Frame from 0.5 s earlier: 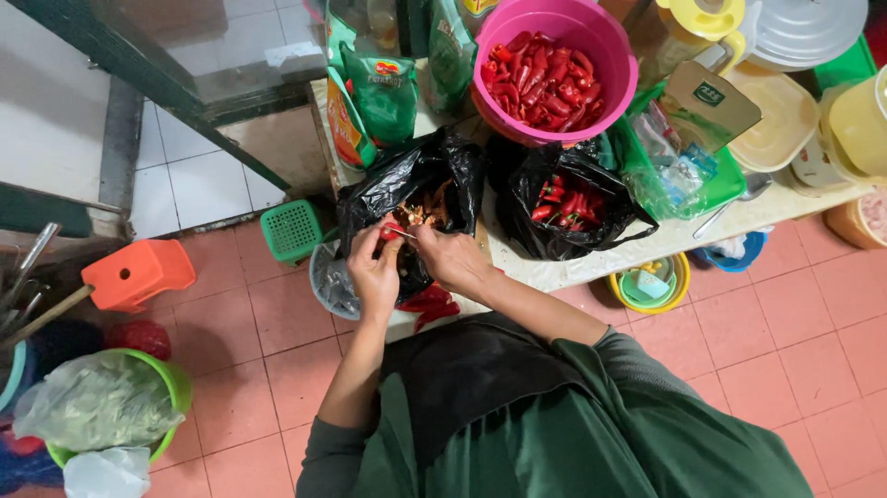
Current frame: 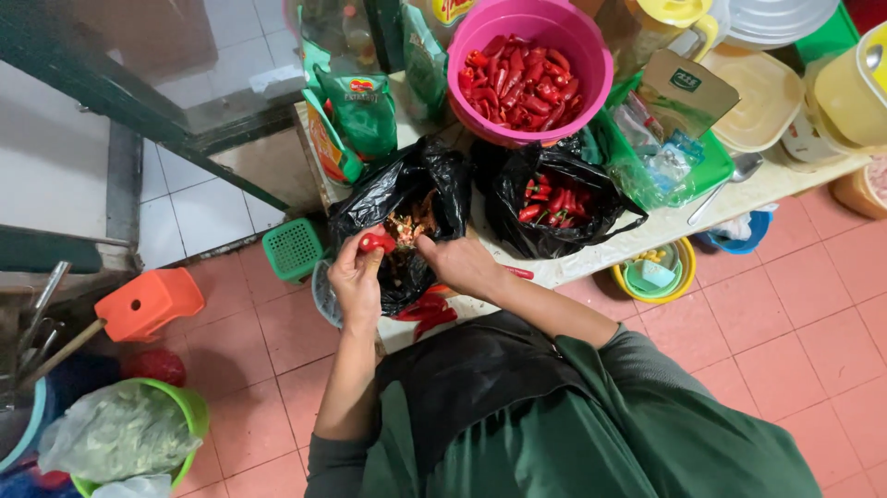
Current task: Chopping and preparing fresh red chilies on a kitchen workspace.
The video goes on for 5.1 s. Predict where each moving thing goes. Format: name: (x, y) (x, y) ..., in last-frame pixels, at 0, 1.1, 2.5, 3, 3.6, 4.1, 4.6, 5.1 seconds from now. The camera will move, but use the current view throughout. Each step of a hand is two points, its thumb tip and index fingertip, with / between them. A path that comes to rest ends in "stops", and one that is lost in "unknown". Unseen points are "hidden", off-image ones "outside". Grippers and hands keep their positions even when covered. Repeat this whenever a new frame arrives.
small knife with red handle: (468, 259) (441, 247) (451, 229) (454, 254) (453, 248) (460, 239) (542, 270) (544, 213)
red chili: (376, 243) (405, 233) (409, 235) (408, 237) (404, 232) (386, 233) (502, 262) (485, 244)
left hand: (385, 246)/(376, 229) (416, 244)/(399, 222) (422, 251)/(387, 215) (394, 235)/(394, 231) (377, 238)/(377, 235) (404, 255)/(406, 246) (496, 278)/(492, 269) (496, 273)/(490, 263)
right hand: (430, 254)/(431, 245) (422, 252)/(411, 223) (437, 234)/(430, 228) (427, 254)/(424, 227) (439, 225)/(430, 203) (431, 231)/(428, 219) (525, 267)/(527, 258) (520, 213)/(513, 209)

